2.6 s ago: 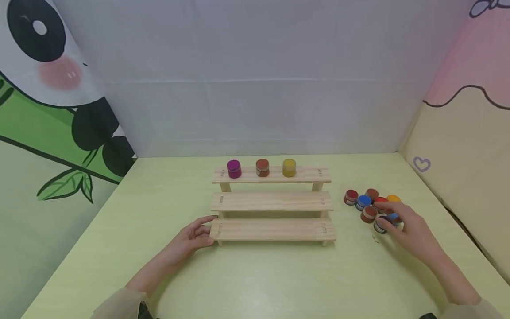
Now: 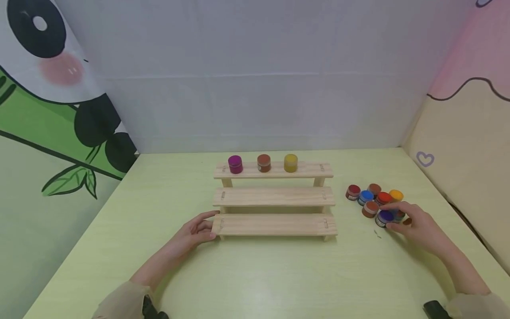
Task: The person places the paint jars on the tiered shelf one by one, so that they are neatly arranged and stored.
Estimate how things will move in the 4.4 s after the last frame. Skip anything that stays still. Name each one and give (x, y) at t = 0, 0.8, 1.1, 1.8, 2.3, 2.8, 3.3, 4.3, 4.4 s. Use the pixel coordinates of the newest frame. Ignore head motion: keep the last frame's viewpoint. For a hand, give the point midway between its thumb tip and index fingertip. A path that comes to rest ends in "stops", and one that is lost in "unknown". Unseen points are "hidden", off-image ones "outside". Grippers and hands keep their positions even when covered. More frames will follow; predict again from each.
dark blue paint jar: (385, 218) (386, 216) (388, 211) (378, 193) (362, 184) (347, 177) (337, 171) (319, 164) (318, 164)
right hand: (374, 217) (377, 213) (378, 209) (367, 193) (352, 183) (337, 176) (327, 170) (310, 162) (309, 161)

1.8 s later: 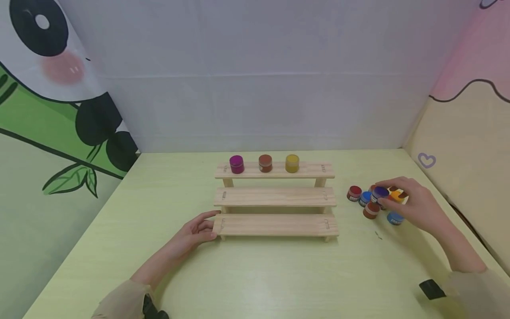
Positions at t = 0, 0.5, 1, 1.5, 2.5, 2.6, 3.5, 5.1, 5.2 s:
dark blue paint jar: (380, 194) (364, 185) (349, 178) (338, 172) (321, 164) stops
right hand: (369, 194) (354, 184) (338, 177) (329, 171) (312, 162) (311, 162) (309, 164) (318, 165) (321, 166)

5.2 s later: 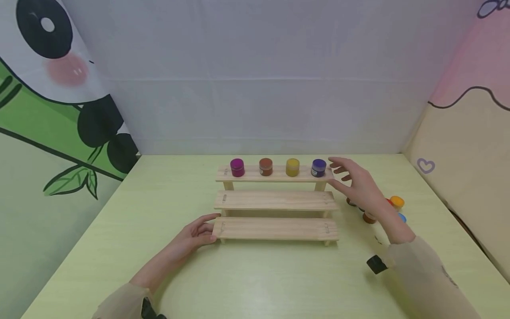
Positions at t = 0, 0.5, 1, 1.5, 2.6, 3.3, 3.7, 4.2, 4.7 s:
reddish-brown paint jar: (369, 218) (369, 218) (369, 218) (369, 218) (370, 217) (370, 217) (370, 215) (368, 207) (359, 203)
right hand: (321, 170) (333, 178) (347, 188) (358, 199) (359, 215) (360, 217) (360, 214) (357, 208) (351, 202)

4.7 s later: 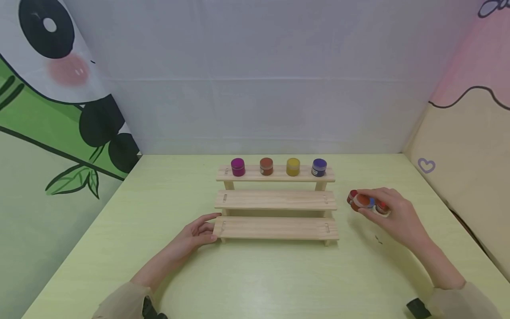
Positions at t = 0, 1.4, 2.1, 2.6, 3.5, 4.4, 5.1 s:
reddish-brown paint jar: (359, 202) (307, 196) (268, 198) (248, 198) (238, 195) stops
right hand: (352, 202) (298, 194) (259, 197) (239, 197) (230, 194) stops

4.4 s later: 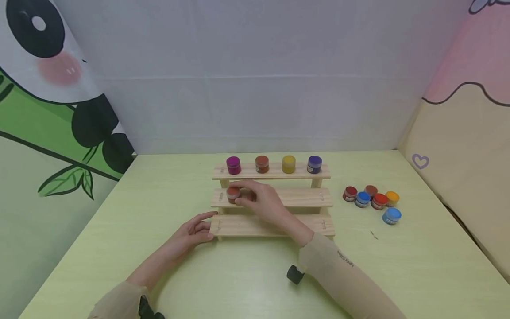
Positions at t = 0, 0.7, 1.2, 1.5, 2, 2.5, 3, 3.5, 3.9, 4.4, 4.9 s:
right hand: (226, 193) (227, 193) (230, 195) (241, 199) (260, 199) (282, 201) (307, 205) (328, 204) (344, 201) (358, 200) (363, 200)

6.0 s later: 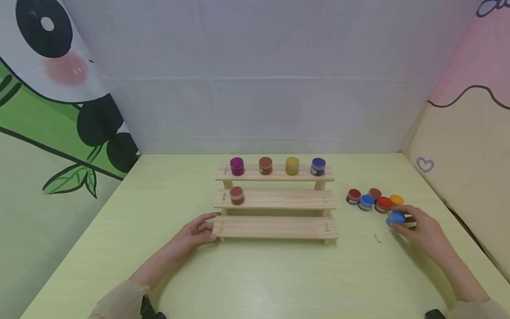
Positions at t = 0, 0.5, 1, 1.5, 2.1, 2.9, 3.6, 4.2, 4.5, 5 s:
light blue paint jar: (396, 219) (395, 219) (393, 212) (386, 202) (377, 194) (352, 193) (325, 192) (310, 192) (302, 192) (287, 194)
right hand: (383, 216) (383, 217) (382, 209) (376, 198) (367, 192) (343, 192) (318, 192) (303, 191) (295, 191) (279, 193)

